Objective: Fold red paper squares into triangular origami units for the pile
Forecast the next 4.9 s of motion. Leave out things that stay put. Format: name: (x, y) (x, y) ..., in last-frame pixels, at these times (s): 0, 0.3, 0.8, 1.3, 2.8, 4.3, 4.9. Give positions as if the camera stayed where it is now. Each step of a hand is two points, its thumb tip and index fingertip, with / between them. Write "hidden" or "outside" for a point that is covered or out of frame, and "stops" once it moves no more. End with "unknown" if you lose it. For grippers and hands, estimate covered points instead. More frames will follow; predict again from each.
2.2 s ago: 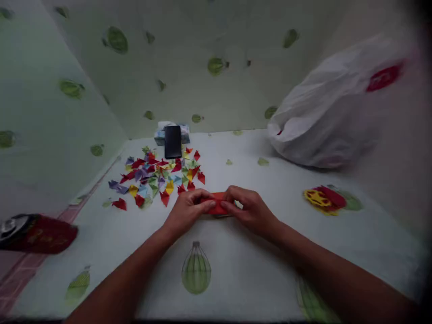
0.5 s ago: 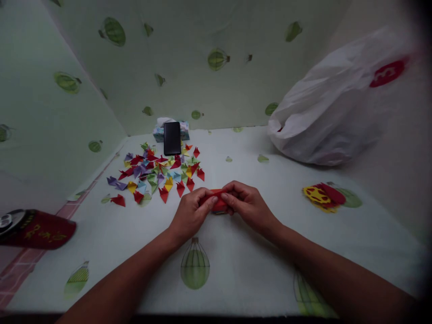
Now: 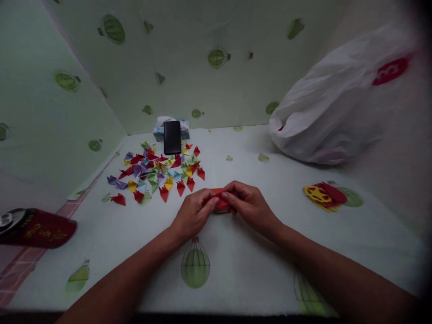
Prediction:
left hand: (219, 197)/(218, 208) (219, 198)/(219, 208) (219, 198)/(217, 209) (217, 198)/(218, 207) (224, 203)/(214, 215) (220, 198)/(214, 205) (213, 192)/(212, 195)
right hand: (221, 194)/(223, 200) (222, 193)/(224, 200) (222, 192)/(226, 201) (220, 197)/(226, 207) (225, 191)/(233, 206) (219, 196)/(224, 200) (221, 193)/(226, 197)

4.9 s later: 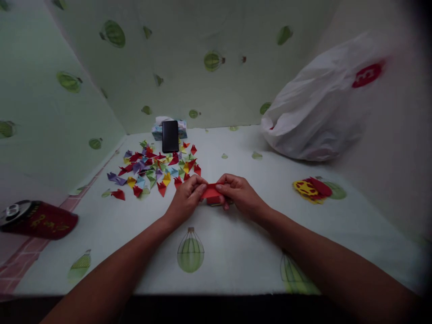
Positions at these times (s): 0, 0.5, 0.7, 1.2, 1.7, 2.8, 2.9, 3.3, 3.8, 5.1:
red origami paper sheet: (212, 192) (212, 187) (211, 184) (209, 187) (212, 201) (213, 191) (211, 191) (212, 190) (214, 194) (211, 191)
left hand: (208, 185)/(207, 188) (206, 182)/(200, 186) (202, 179)/(199, 181) (207, 186)/(202, 194) (209, 191)/(206, 201) (207, 185)/(204, 195) (206, 184)/(205, 194) (207, 185)/(203, 194) (211, 191)/(209, 198) (206, 184)/(205, 194)
right hand: (215, 185)/(219, 189) (216, 184)/(221, 188) (216, 185)/(221, 188) (212, 189)/(215, 194) (213, 193)/(218, 201) (217, 184)/(220, 189) (217, 184)/(220, 189) (219, 183)/(221, 189) (218, 183)/(219, 191) (222, 175)/(218, 183)

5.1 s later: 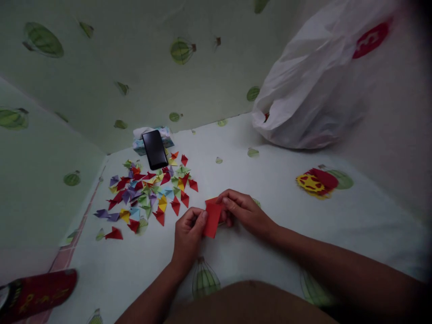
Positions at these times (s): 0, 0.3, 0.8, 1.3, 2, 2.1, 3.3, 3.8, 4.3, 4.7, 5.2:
red origami paper sheet: (213, 220) (214, 220) (213, 223) (212, 227) (211, 230) (212, 230) (212, 225) (212, 228) (212, 222) (213, 226) (206, 220)
left hand: (206, 211)/(207, 222) (212, 214)/(210, 219) (211, 216)/(209, 215) (208, 218)/(206, 217) (207, 222)/(208, 220) (208, 222)/(209, 221) (208, 217)/(208, 213) (210, 213)/(210, 225) (207, 212)/(206, 221) (209, 216)/(210, 223) (204, 211)/(202, 220)
right hand: (221, 199)/(218, 207) (216, 212)/(216, 213) (218, 216)/(217, 212) (220, 215)/(217, 216) (221, 217)/(221, 220) (221, 217)/(222, 220) (223, 216)/(223, 221) (224, 219)/(223, 225) (221, 203)/(218, 208) (215, 215)/(220, 224) (225, 194)/(228, 204)

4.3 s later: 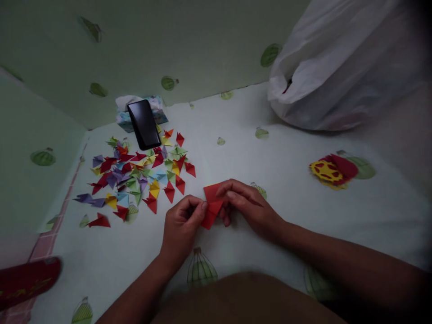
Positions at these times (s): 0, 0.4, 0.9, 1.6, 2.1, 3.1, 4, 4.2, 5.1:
red origami paper sheet: (211, 214) (213, 219) (204, 212) (211, 208) (217, 215) (218, 222) (213, 218) (213, 217) (217, 221)
left hand: (206, 202)/(204, 212) (208, 207)/(209, 215) (202, 202)/(199, 212) (208, 210)/(208, 220) (214, 210)/(213, 215) (209, 206)/(212, 216) (208, 207)/(204, 215) (208, 206)/(206, 215) (213, 210)/(210, 219)
right hand: (224, 193)/(220, 199) (215, 207)/(220, 217) (229, 182)/(231, 194) (226, 192)/(222, 214) (216, 209)/(220, 210) (223, 214)/(224, 214) (215, 205)/(219, 212) (216, 204)/(221, 212) (215, 204)/(223, 218)

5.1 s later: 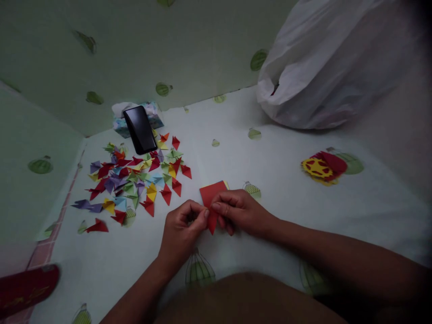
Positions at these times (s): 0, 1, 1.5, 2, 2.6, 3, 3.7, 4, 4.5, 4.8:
red origami paper sheet: (212, 221) (205, 219) (205, 219) (205, 219) (205, 221) (205, 223) (205, 211) (204, 212) stops
left hand: (207, 210)/(205, 219) (203, 203)/(205, 215) (205, 204)/(206, 213) (207, 205)/(208, 212) (209, 204)/(208, 213) (209, 205)/(208, 215) (199, 200)/(200, 206) (200, 202)/(199, 210) (205, 206)/(204, 213) (202, 205)/(200, 213)
right hand: (209, 204)/(218, 217) (210, 211)/(215, 214) (210, 212)/(214, 217) (210, 214)/(214, 219) (209, 213)/(213, 216) (208, 212)/(215, 218) (212, 200)/(217, 211) (209, 203)/(215, 211) (208, 208)/(214, 218) (209, 204)/(218, 217)

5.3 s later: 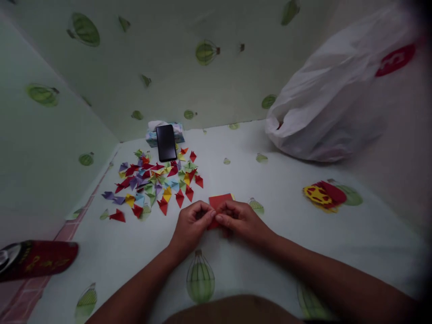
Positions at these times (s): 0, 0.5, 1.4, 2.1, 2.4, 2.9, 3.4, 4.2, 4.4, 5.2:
red origami paper sheet: (215, 221) (213, 220) (217, 216) (218, 215) (219, 217) (220, 217) (221, 218) (218, 219) (217, 221) (226, 222)

